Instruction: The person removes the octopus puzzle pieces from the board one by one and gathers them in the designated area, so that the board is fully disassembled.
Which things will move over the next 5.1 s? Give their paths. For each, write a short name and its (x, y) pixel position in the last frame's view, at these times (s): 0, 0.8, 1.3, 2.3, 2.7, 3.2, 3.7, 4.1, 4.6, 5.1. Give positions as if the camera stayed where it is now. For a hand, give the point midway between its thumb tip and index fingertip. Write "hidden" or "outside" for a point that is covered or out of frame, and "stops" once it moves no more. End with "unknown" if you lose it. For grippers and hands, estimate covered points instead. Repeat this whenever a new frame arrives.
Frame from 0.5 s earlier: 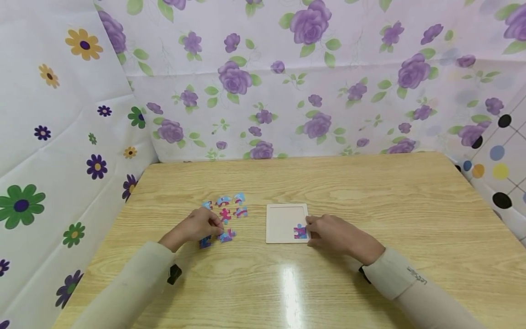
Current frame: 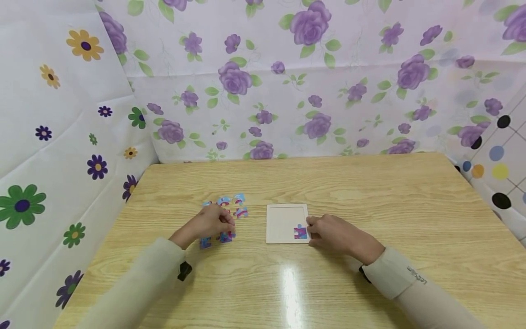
purple and blue corner puzzle piece: (301, 232) (301, 232) (301, 232) (301, 233) (297, 230) (287, 226) (265, 225) (251, 229) (246, 229) (245, 230)
left hand: (231, 227) (272, 228) (284, 229) (292, 229) (288, 226) (279, 222) (258, 221) (244, 224) (238, 227) (238, 226)

